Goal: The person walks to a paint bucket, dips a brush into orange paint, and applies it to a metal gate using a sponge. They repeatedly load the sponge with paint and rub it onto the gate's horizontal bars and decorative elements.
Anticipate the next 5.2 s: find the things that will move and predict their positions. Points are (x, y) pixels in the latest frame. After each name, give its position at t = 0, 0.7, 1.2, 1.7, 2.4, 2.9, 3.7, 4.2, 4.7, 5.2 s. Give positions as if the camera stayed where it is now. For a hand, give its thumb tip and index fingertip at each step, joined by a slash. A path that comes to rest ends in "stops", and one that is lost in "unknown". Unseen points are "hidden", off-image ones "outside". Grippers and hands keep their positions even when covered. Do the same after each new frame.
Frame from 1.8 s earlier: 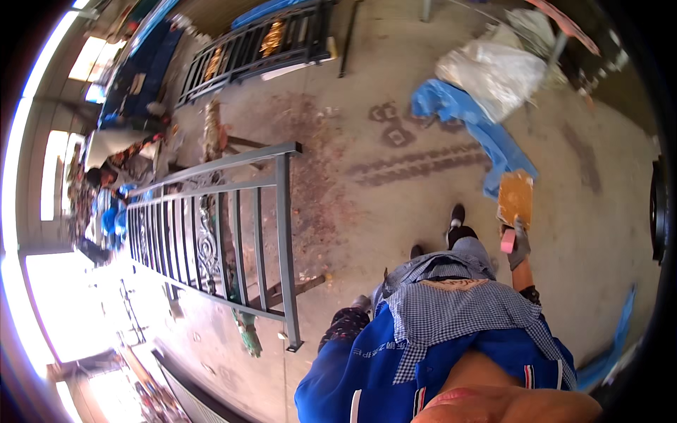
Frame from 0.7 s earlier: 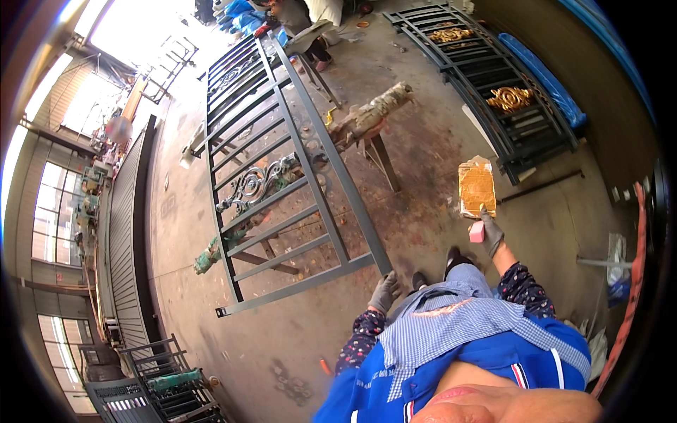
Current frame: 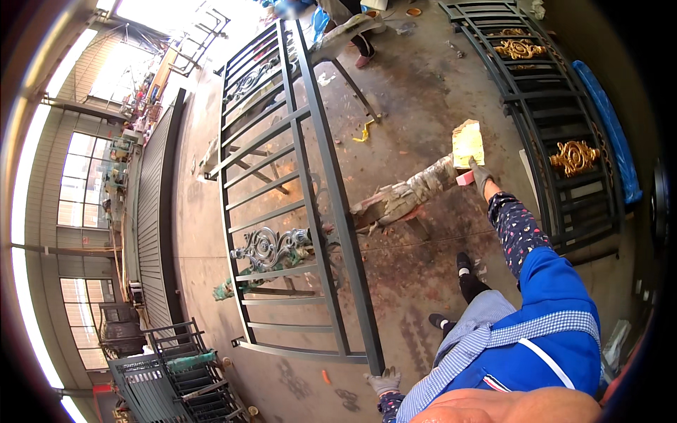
paint-covered cardboard palette: (468, 144) (461, 134) (469, 148) (511, 241) (517, 252) (495, 250) (528, 156) (482, 64) (435, 20) outside
pink sponge: (465, 179) (462, 165) (475, 181) (513, 272) (513, 283) (523, 295) (575, 173) (527, 72) (477, 22) outside
dark gray metal gate with gray ornaments: (275, 190) (281, 186) (279, 190) (274, 230) (261, 185) stops
left hand: (362, 373)/(379, 364) (360, 376)/(374, 367) (361, 376)/(376, 368) (371, 370)/(386, 365) (378, 364)/(385, 360) (435, 328)/(437, 320) (492, 165)/(494, 156) (447, 69)/(456, 70) (408, 23)/(416, 26) outside
right hand: (473, 155)/(469, 162) (470, 147)/(465, 156) (474, 160)/(470, 173) (515, 251)/(511, 262) (522, 263)/(513, 267) (518, 271)/(500, 262) (564, 140)/(554, 150) (508, 51)/(501, 58) (458, 10)/(454, 19) outside

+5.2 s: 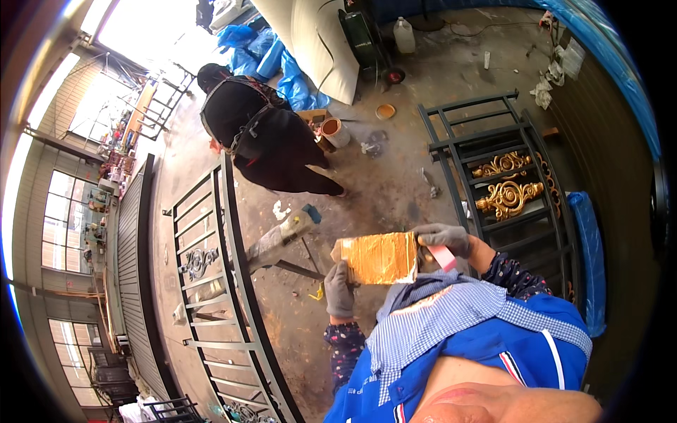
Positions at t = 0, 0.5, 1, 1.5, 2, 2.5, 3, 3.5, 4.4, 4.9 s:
paint-covered cardboard palette: (376, 258) (344, 188) (350, 110) (391, 59) (394, 64) (372, 62) (371, 60) (369, 63) (372, 66) (371, 58)
pink sponge: (442, 256) (401, 183) (405, 103) (435, 63) (441, 66) (424, 57) (423, 61) (416, 68) (416, 74) (413, 65)
left hand: (341, 260)/(352, 261) (314, 187)/(325, 190) (262, 152)/(261, 151) (295, 18)/(256, 2) (252, 13)/outside outside outside (346, 106)/(338, 107) (370, 71)/(375, 75) (360, 66)/(371, 64)
right hand: (419, 241)/(406, 243) (377, 164)/(372, 174) (383, 91)/(382, 102) (421, 49)/(415, 57) (424, 52)/(415, 61) (402, 41)/(396, 54) (403, 49)/(398, 57) (402, 55)/(393, 64) (402, 63)/(396, 71) (397, 56)/(392, 66)

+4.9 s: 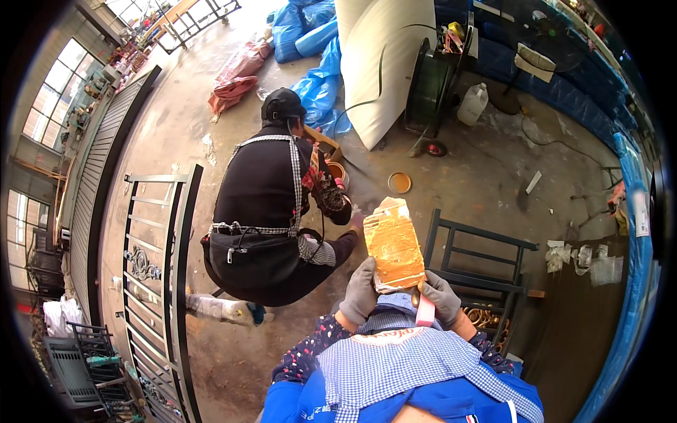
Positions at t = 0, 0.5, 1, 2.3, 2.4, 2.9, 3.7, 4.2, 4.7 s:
paint-covered cardboard palette: (394, 246) (381, 238) (380, 240) (376, 236) (377, 236) (374, 231) (370, 186) (367, 170) (329, 170)
pink sponge: (425, 311) (443, 267) (415, 261) (436, 250) (437, 251) (424, 254) (391, 205) (387, 164) hidden
left hand: (370, 258)/(389, 251) (358, 254)/(377, 249) (361, 255)/(380, 250) (356, 249)/(373, 243) (356, 248)/(374, 243) (352, 243)/(372, 239) (360, 207)/(374, 205) (362, 184)/(375, 178) (338, 180)/(343, 180)
right hand: (421, 281)/(409, 277) (458, 245)/(440, 247) (408, 262)/(419, 246) (449, 250)/(436, 247) (449, 250)/(436, 247) (424, 262)/(422, 251) (398, 216)/(396, 197) (402, 175)/(391, 160) (370, 193)/(350, 181)

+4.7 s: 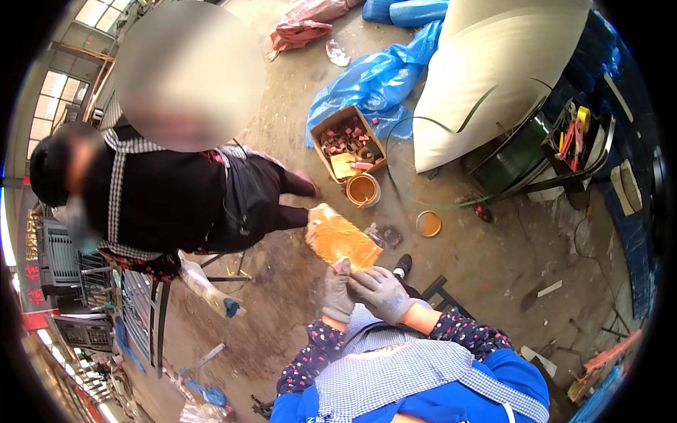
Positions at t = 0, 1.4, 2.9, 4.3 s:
paint-covered cardboard palette: (342, 239) (320, 232) (324, 237) (336, 231)
hooked paint stirring rod: (363, 201) (346, 215) (352, 217) (358, 239)
left hand: (344, 260)/(351, 256) (321, 244)/(320, 243) (328, 248)/(327, 249) (336, 249)/(337, 247)
right hand: (364, 299)/(350, 280) (357, 222)/(357, 218) (353, 219)/(357, 216) (375, 242)/(386, 247)

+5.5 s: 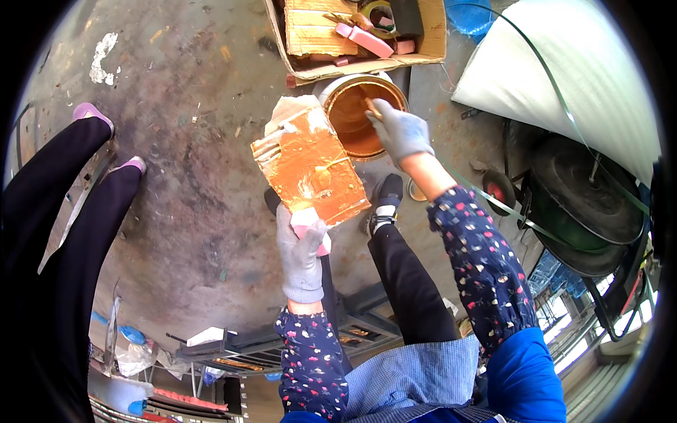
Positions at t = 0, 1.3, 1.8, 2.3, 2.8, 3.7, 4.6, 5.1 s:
paint-covered cardboard palette: (309, 165) (348, 165) (350, 171) (313, 167) (306, 190) (175, 286) (115, 368) (73, 356)
pink sponge: (308, 226) (333, 229) (335, 231) (317, 234) (317, 263) (226, 303) (120, 390) (63, 363)
hooked paint stirring rod: (371, 106) (452, 250) (455, 252) (420, 152) (398, 137) hidden hidden hidden
left hand: (321, 221)/(304, 193) (352, 234)/(337, 200) (353, 236)/(337, 198) (327, 227)/(309, 199) (330, 270)/(304, 230) (211, 300)/(212, 291) (133, 380)/(126, 368) (84, 368)/(80, 357)
right hand: (369, 116)/(374, 109) (518, 282)/(480, 265) (525, 277)/(491, 266) (461, 168)/(446, 166) (434, 240)/(434, 224) (257, 296)/(240, 317) (120, 386)/(112, 389) (67, 364)/(59, 362)

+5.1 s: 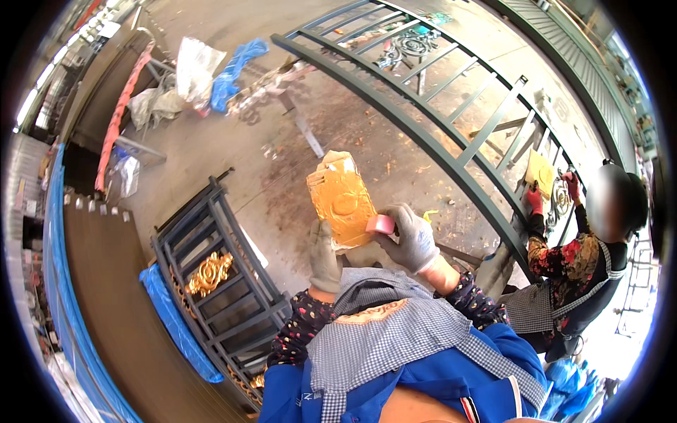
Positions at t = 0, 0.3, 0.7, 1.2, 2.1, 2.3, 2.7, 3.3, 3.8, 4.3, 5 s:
paint-covered cardboard palette: (342, 201) (345, 131) (333, 86) (340, 60) (349, 47) (319, 46) (271, 49) (270, 54) (269, 54) (266, 56) (266, 60)
pink sponge: (381, 224) (382, 116) (351, 71) (348, 54) (358, 38) (359, 41) (339, 53) (337, 52) (334, 53) (335, 52) (344, 57)
left hand: (323, 222)/(333, 213) (324, 142)/(336, 141) (313, 91)/(325, 94) (321, 62)/(330, 68) (333, 48)/(341, 54) (304, 47)/(313, 53) (259, 51)/(264, 56) (266, 60)/(264, 58) (264, 62)/(260, 56) (261, 64)/(256, 58) (260, 67)/(255, 63)
right hand: (376, 235)/(384, 212) (377, 125)/(387, 107) (347, 79)/(352, 63) (349, 60)/(352, 48) (356, 42)/(359, 33) (355, 41)/(364, 39) (336, 55)/(343, 49) (336, 55)/(338, 49) (332, 55)/(338, 50) (330, 53)/(339, 50) (337, 58)/(348, 56)

